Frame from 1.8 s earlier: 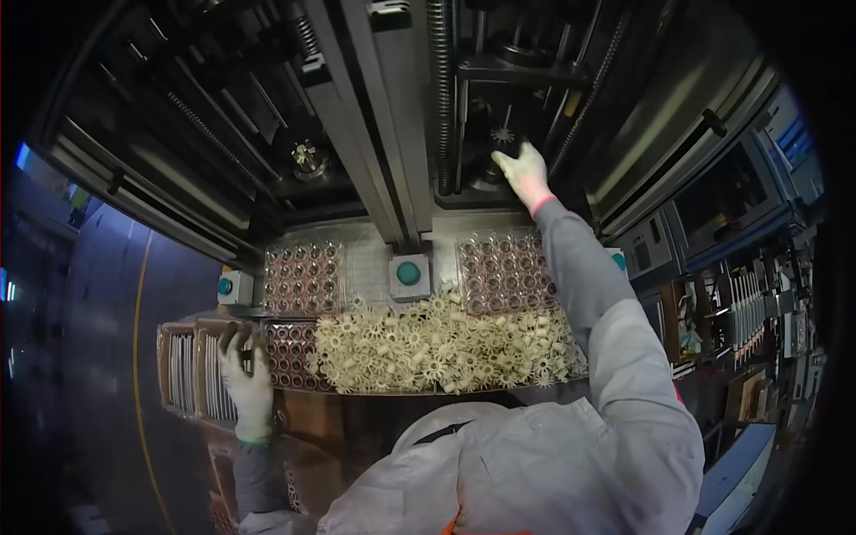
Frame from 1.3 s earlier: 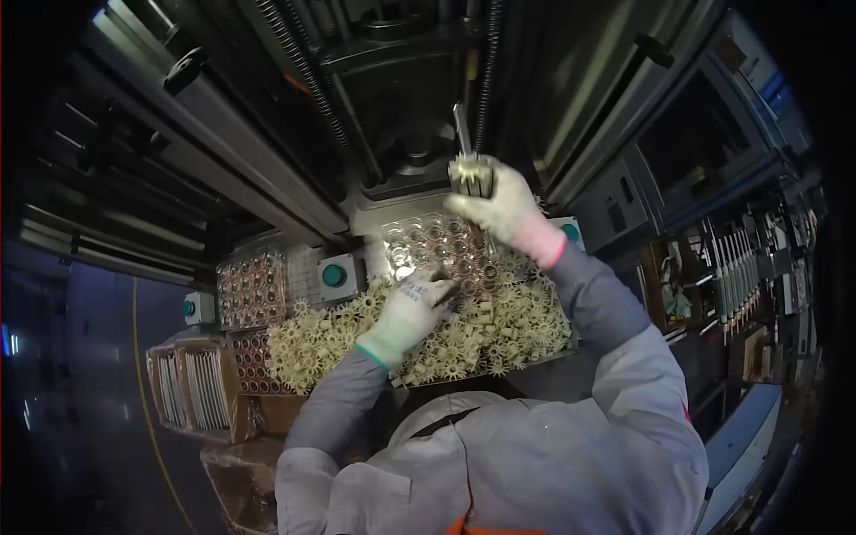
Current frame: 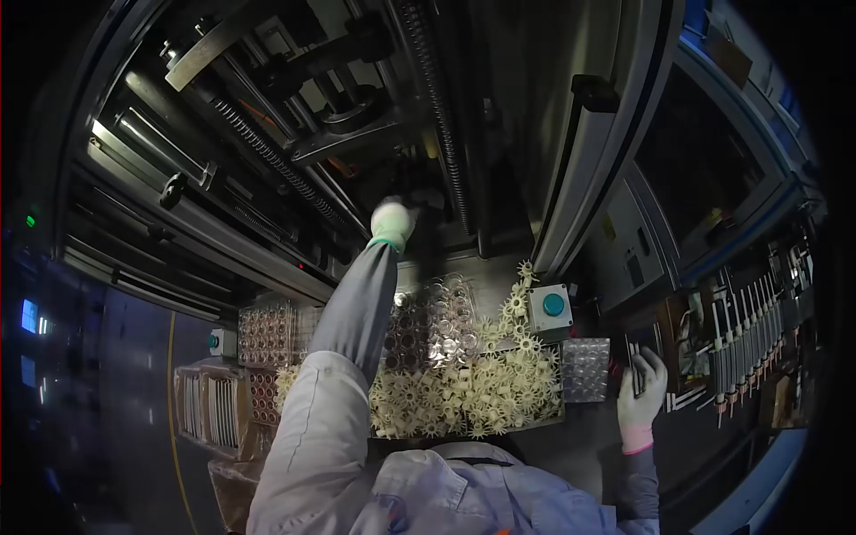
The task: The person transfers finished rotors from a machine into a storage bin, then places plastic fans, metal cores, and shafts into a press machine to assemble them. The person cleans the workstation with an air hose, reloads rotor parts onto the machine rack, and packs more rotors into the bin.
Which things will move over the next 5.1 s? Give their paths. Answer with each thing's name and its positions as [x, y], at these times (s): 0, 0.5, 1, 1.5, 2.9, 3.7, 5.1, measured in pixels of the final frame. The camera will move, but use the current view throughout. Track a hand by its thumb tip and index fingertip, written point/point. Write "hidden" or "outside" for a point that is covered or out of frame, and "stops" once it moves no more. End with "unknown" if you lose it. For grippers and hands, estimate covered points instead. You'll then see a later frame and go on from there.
cream plastic fan: hidden hidden hidden hidden hidden [506, 310] [397, 187]
left hand: [418, 210]/[400, 206] [411, 233]/[408, 221] [406, 263]/[394, 227] [291, 393]/[285, 374] [217, 483]/[199, 476] [377, 197]/[353, 166] [220, 420]/[215, 411]
right hand: [632, 372]/[638, 358] [609, 389]/[610, 382] [525, 317]/[540, 276] [513, 327]/[513, 287] [400, 174]/[409, 165] [510, 309]/[506, 298] [396, 207]/[379, 178]

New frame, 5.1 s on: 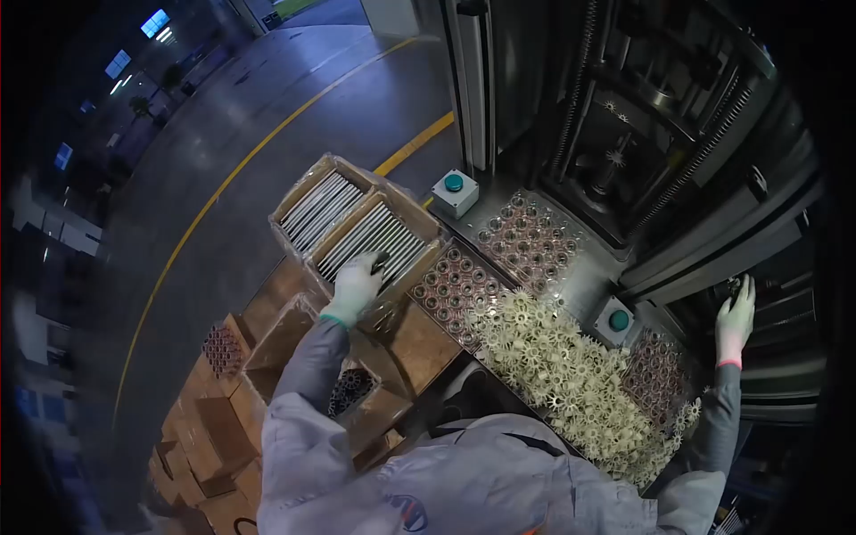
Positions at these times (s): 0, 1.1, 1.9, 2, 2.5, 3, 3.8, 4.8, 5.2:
steel shaft: [380, 262] [540, 298] [777, 234] [780, 229] [780, 236] [780, 243] hidden hidden hidden
clear plastic tray: hidden hidden hidden hidden hidden hidden [607, 323] [675, 513] [670, 514]
left hand: [384, 270]/[383, 255] [541, 323]/[535, 309] [791, 259]/[782, 263] [795, 250]/[786, 253] [801, 280]/[799, 242] [516, 252]/[490, 242] [545, 318]/[554, 295] [687, 498]/[680, 495] [669, 515]/[665, 503]
right hand: [731, 301]/[743, 275] [701, 424]/[706, 413] [654, 501]/[657, 494] [654, 499]/[658, 492] [698, 461]/[717, 450] [702, 431]/[728, 419] [632, 404]/[649, 385] outside/[654, 532] [637, 531]/[652, 521]

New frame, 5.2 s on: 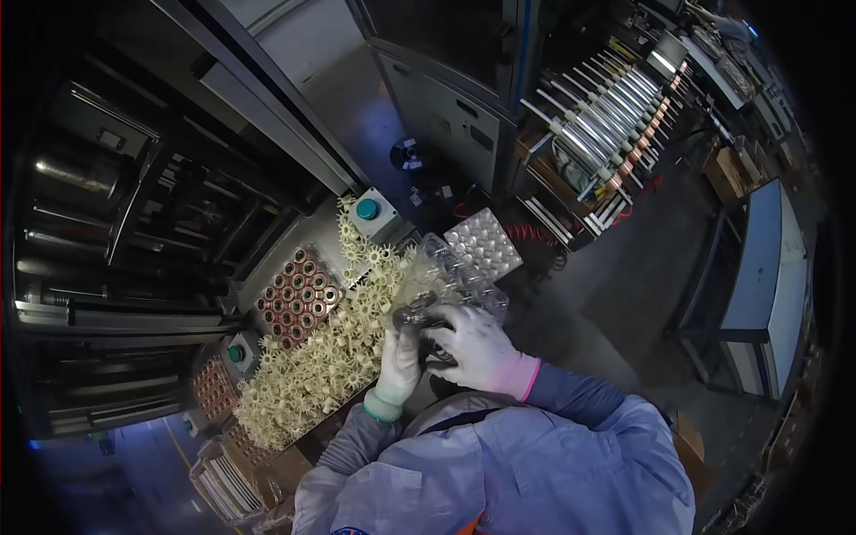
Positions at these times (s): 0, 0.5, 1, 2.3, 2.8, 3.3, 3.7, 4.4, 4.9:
clear plastic tray: [448, 285] [484, 241] [481, 246] [496, 248] stops
red air gun with coiled hose: hidden hidden hidden [707, 243] [731, 235] [739, 207] [767, 195] [692, 158] hidden
left hand: [404, 326]/[423, 300] [391, 383]/[393, 370] [401, 415]/[393, 407] [718, 248]/[702, 231] [571, 208]/[543, 197] [584, 167]/[570, 166] [554, 172]/[516, 177] [536, 182]/[506, 174] [681, 215]/[673, 218]
right hand: [436, 362]/[431, 334] [462, 254]/[468, 241] [491, 266]/[496, 259] [704, 268]/[706, 231] [750, 223]/[748, 225] [753, 213]/[750, 223] [778, 188]/[775, 194] [687, 161]/[684, 167] [663, 185]/[660, 183]

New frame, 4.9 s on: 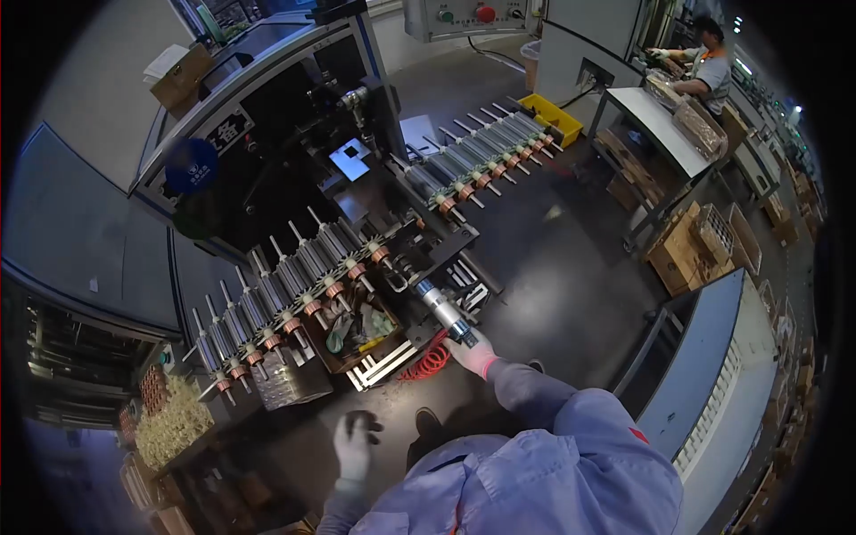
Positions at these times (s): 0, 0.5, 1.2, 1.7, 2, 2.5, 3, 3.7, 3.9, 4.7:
pair of green-capped rotors: hidden hidden [544, 150] [540, 102] [553, 90] [552, 119] [700, 332] [719, 438] [691, 465] [679, 488]
pair of green-capped rotors: [428, 182] [428, 182] [428, 182] [428, 182] [450, 166] [512, 188] [680, 352] [711, 423] [684, 450] [656, 455]
left hand: [357, 416]/[360, 413] [465, 188]/[476, 199] [466, 185]/[482, 199] [464, 152]/[442, 173] [468, 133]/[463, 148] [560, 167]/[528, 161] [705, 321]/[704, 338] [723, 426]/[720, 433] [696, 457]/[693, 461] [671, 449]/[670, 454]
right hand: [446, 343]/[457, 334] [602, 308]/[596, 306] [537, 129]/[524, 135] [547, 89]/[527, 92] [560, 79]/[541, 80] [580, 135]/[555, 132] [704, 322]/[703, 338] [723, 433]/[716, 439] [696, 461]/[685, 471] [667, 494]/[661, 498]

